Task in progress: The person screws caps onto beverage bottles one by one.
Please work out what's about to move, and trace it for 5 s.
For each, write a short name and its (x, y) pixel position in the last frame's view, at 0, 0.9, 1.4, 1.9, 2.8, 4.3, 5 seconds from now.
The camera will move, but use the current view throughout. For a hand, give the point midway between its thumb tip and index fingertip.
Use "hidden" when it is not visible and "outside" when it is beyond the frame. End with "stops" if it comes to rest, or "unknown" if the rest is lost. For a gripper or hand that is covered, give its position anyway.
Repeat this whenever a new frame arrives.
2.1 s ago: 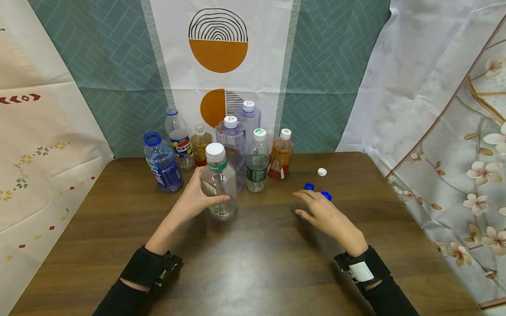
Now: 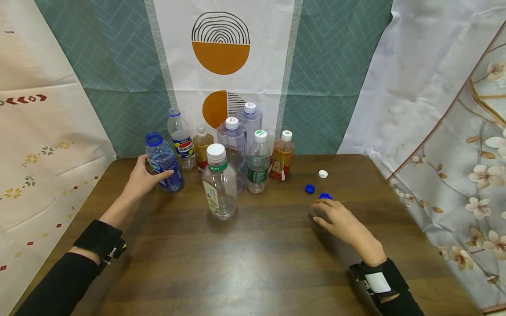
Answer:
wide-mouth blue drink bottle: (164, 164) (166, 173) (170, 188) (207, 215) (261, 205) stops
large blue bottle cap: (325, 197) (325, 197) (325, 197) (325, 197) (325, 197) (319, 194) (287, 174)
left hand: (158, 161) (160, 170) (166, 185) (205, 213) (259, 202) stops
right hand: (311, 212) (307, 212) (305, 211) (304, 212) (302, 211) (315, 195) (284, 174)

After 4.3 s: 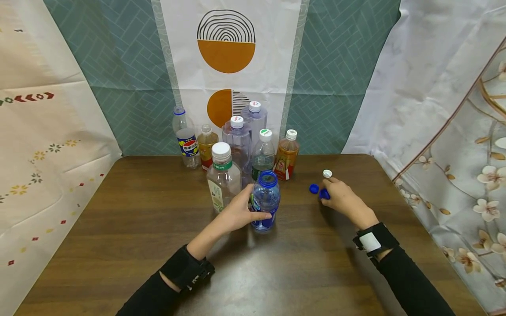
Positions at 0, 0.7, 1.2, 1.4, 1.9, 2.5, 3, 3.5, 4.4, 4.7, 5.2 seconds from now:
large blue bottle cap: (324, 194) (293, 173) (276, 170) (270, 173) (268, 177) (268, 176) (268, 177) (268, 176) (268, 181) (268, 179) (268, 177)
right hand: (320, 195) (289, 174) (273, 173) (268, 177) (265, 182) (260, 179) (262, 182) (258, 179) (265, 185) (261, 183) (259, 181)

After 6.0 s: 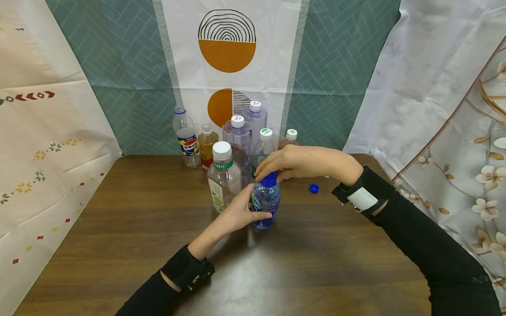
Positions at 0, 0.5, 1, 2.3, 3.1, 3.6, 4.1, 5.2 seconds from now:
wide-mouth blue drink bottle: (266, 203) (265, 203) (266, 203) (267, 190) (271, 186) stops
large blue bottle cap: (268, 179) (266, 180) (267, 180) (270, 166) stops
left hand: (265, 198) (265, 198) (265, 199) (264, 192) (177, 212) (157, 165) (178, 138) (184, 138)
right hand: (266, 182) (262, 180) (261, 181) (296, 206) (301, 211) (299, 216) (301, 218) (302, 219)

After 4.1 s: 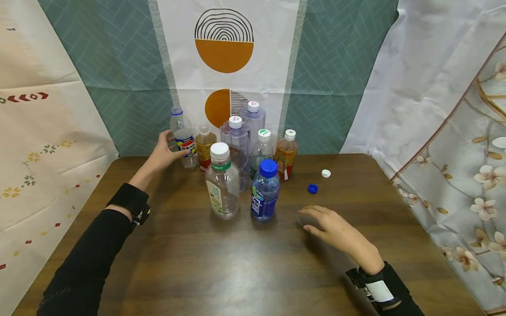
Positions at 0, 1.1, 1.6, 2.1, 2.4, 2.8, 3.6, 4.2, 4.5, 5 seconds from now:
clear Pepsi bottle: (184, 140) (182, 141) (176, 147) (180, 168) (186, 178) (189, 191) (263, 226) (267, 222) stops
left hand: (175, 140) (181, 139) (174, 145) (178, 166) (184, 177) (191, 192) (263, 226) stops
right hand: (300, 219) (301, 221) (300, 221) (295, 221) (295, 222) (294, 224) (293, 224) (295, 222) (297, 212) (308, 188)

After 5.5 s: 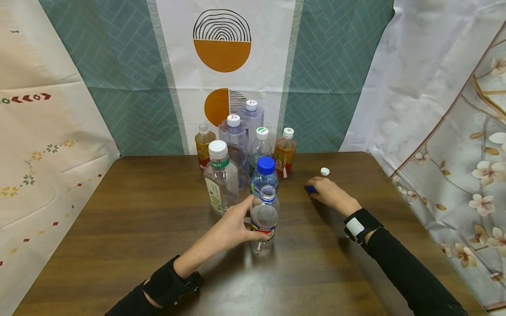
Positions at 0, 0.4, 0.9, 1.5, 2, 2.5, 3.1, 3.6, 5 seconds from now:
small blue bottle cap: (311, 189) (311, 189) (311, 186) (293, 181) (285, 185) (271, 187) (268, 189) (269, 192) (270, 194)
right hand: (307, 190) (307, 191) (306, 188) (287, 184) (279, 189) (271, 197) (269, 197) stops

